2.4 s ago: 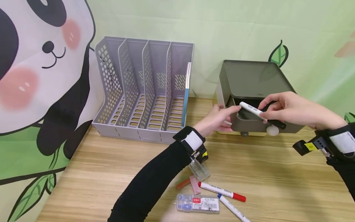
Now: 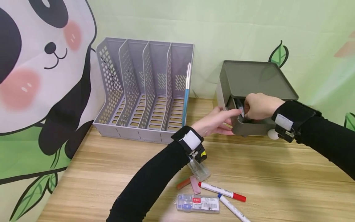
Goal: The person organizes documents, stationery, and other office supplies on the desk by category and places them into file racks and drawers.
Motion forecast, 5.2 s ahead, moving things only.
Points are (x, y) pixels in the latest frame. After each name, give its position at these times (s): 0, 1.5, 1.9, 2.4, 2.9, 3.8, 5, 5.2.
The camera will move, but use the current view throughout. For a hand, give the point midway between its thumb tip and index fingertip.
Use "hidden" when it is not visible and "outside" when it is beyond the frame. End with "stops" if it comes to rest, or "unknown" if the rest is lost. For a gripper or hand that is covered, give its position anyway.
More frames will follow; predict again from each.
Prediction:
red-capped white marker: (222, 192) (222, 192) (222, 192) (222, 192) (220, 190) (221, 178) (217, 148) (219, 144)
left hand: (225, 110) (218, 132) (212, 148) (206, 175) (205, 182) (207, 172) (212, 133) (213, 129)
right hand: (239, 115) (229, 115) (222, 147) (217, 177) (218, 185) (219, 177) (212, 147) (213, 145)

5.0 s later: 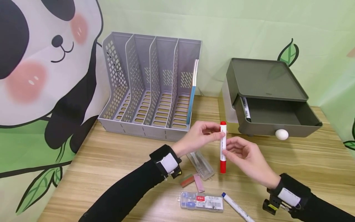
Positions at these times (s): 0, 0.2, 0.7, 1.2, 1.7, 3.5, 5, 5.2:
red-capped white marker: (223, 147) (225, 143) (229, 138) (238, 128) (255, 110) hidden (248, 112) (248, 112)
left hand: (218, 131) (220, 128) (223, 122) (222, 111) (233, 110) (236, 113) stops
right hand: (218, 146) (219, 144) (222, 141) (231, 132) (247, 114) unknown

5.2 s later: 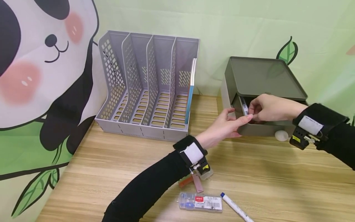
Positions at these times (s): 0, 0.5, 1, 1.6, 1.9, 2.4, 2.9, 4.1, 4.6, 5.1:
blue-capped white marker: (239, 210) (239, 210) (239, 210) (239, 210) (239, 210) (239, 210) (237, 209) (243, 191) (240, 168) (236, 159)
left hand: (234, 112) (231, 110) (230, 113) (232, 132) (227, 151) (220, 166) (218, 170) (220, 162) (225, 147) (225, 139)
right hand: (243, 119) (246, 119) (249, 110) (246, 124) (237, 147) (227, 181) (229, 198) (228, 182) (228, 160) (228, 152)

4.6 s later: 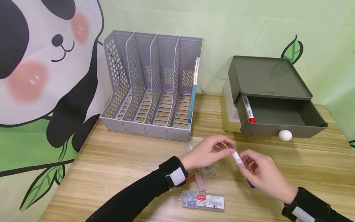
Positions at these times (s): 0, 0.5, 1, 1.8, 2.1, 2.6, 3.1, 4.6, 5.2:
blue-capped white marker: (242, 167) (239, 159) (238, 151) (257, 123) (264, 109) (274, 111) (282, 116) (262, 113) (261, 114)
left hand: (227, 146) (228, 139) (226, 128) (229, 116) (237, 116) (240, 116) stops
right hand: (231, 160) (231, 151) (231, 150) (249, 125) (255, 110) (262, 108) (268, 113) (249, 111) (249, 112)

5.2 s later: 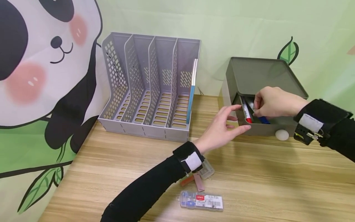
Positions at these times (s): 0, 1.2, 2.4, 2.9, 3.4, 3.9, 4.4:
blue-capped white marker: (258, 113) (251, 112) stops

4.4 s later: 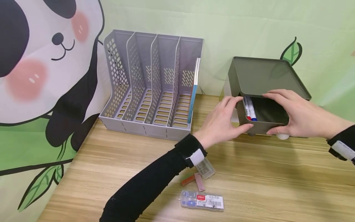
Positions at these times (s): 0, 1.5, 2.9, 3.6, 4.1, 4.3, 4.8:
dark gray drawer with white knob: (278, 118) (270, 103) stops
left hand: (239, 113) (231, 107) (224, 113) (225, 122) (227, 120) (226, 118) (229, 118)
right hand: (256, 115) (256, 103) (263, 117) (252, 121) (252, 120) (252, 121) (254, 128)

